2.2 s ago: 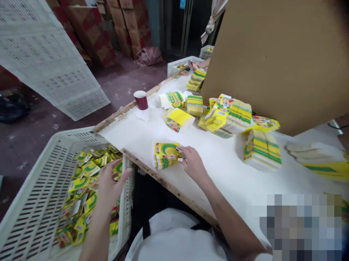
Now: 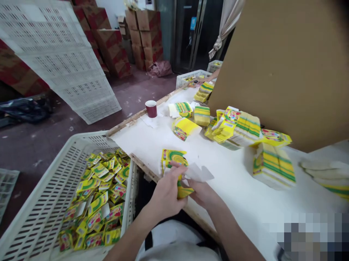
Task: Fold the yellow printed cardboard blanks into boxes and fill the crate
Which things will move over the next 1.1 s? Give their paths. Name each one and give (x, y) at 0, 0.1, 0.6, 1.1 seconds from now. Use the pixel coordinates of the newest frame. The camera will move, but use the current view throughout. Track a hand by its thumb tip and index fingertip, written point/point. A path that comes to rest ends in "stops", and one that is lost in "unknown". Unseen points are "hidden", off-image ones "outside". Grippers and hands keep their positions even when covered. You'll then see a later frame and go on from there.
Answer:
yellow printed cardboard box blank: (187, 183) (182, 179) (175, 173) (175, 173)
left hand: (183, 192)/(185, 170) (180, 189)/(182, 173) (177, 179)/(174, 164) (170, 180)/(169, 163)
right hand: (184, 174)/(176, 160) (183, 172)/(176, 158) (184, 176)/(179, 163) (177, 180)/(181, 155)

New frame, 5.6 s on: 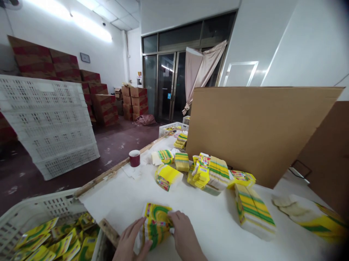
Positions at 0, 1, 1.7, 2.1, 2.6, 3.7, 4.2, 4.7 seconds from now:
yellow printed cardboard box blank: (158, 215) (143, 232) (160, 237) (169, 250) (161, 243) hidden hidden hidden
yellow printed cardboard box blank: hidden (159, 210) (159, 210) (159, 210) (159, 210) (159, 215) (162, 210) (157, 218)
left hand: (146, 237)/(147, 219) (143, 225)/(144, 215) (160, 254)/(155, 223) outside/(167, 233) (158, 258)/(158, 231) outside/(68, 254) (145, 227)/(129, 208) (157, 226)/(158, 212)
right hand: (176, 232)/(166, 216) outside/(154, 238) (170, 233)/(176, 207) (167, 229)/(163, 211) (169, 247)/(157, 229) (174, 226)/(164, 211) (173, 227)/(173, 211) (157, 249)/(165, 232)

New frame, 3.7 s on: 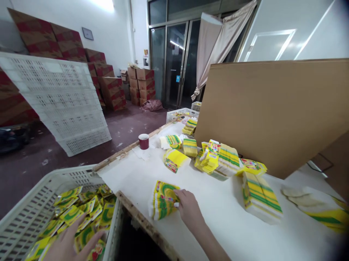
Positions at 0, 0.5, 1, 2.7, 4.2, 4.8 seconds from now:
yellow printed cardboard box blank: (168, 193) (171, 189) (167, 196) (158, 204) (170, 208) (167, 203)
left hand: (100, 225)/(94, 215) (157, 202)/(142, 185) (167, 202)/(168, 191) unknown
right hand: (182, 203)/(172, 190) (181, 204)/(181, 191) (167, 220)/(174, 208) (161, 237)/(167, 209) (177, 216)/(166, 204) (169, 217)/(164, 201)

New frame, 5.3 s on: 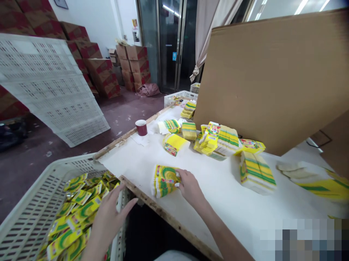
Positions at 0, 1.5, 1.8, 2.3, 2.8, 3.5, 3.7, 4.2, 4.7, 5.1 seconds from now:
yellow printed cardboard box blank: (167, 176) (165, 199) (172, 195) (166, 192) (154, 196) (161, 193) (164, 191) (98, 203) hidden hidden
yellow printed cardboard box blank: hidden (167, 173) (167, 173) (167, 173) (167, 173) (167, 173) (167, 173) (167, 177) (165, 185) (156, 185)
right hand: (182, 184)/(174, 171) (177, 189)/(181, 167) (169, 191)/(167, 172) (179, 194)/(169, 185) (166, 202)/(162, 178) (173, 198)/(165, 192) (167, 199)/(168, 176) (179, 184)/(174, 172) (170, 200)/(172, 182) (163, 199)/(171, 186)

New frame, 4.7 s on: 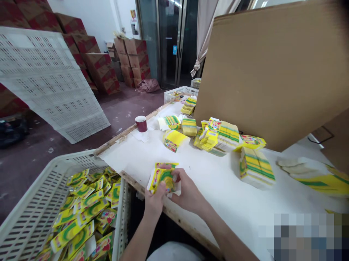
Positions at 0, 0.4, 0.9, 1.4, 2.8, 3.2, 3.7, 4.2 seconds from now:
yellow printed cardboard box blank: (165, 181) (156, 180) (159, 194) (150, 182) (168, 190) (165, 185) (128, 187) hidden
left hand: (161, 181)/(158, 167) (150, 174)/(157, 167) (161, 187)/(165, 177) (151, 173)/(158, 171) (170, 195)/(166, 173) (166, 194)/(163, 178) (135, 195)/(123, 181) (157, 183)/(146, 169)
right hand: (170, 194)/(172, 178) (163, 193)/(171, 181) (163, 194)/(171, 187) (155, 213)/(160, 186) (171, 195)/(162, 179) (176, 191)/(166, 179) (169, 187)/(172, 162) (177, 182)/(177, 168)

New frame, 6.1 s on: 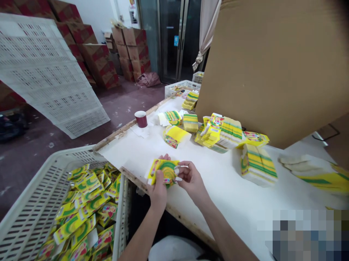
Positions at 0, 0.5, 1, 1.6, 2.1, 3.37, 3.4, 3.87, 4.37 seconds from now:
yellow printed cardboard box blank: (164, 172) (162, 175) (170, 172) (176, 180) (176, 183) (168, 181) (168, 181) (163, 183) (91, 190)
left hand: (160, 170)/(164, 160) (163, 169)/(160, 165) (169, 171)/(169, 167) (178, 192)/(171, 167) (175, 193)/(172, 173) (166, 189)/(167, 171) (166, 188)/(165, 169) (157, 181)/(153, 175) (102, 191)/(93, 184)
right hand: (174, 181)/(179, 167) (169, 193)/(172, 175) (175, 177)/(179, 177) (182, 179)/(188, 155) (177, 181)/(176, 161) (170, 192)/(168, 175) (170, 191)/(168, 173) (168, 189)/(171, 166) (181, 178)/(174, 166)

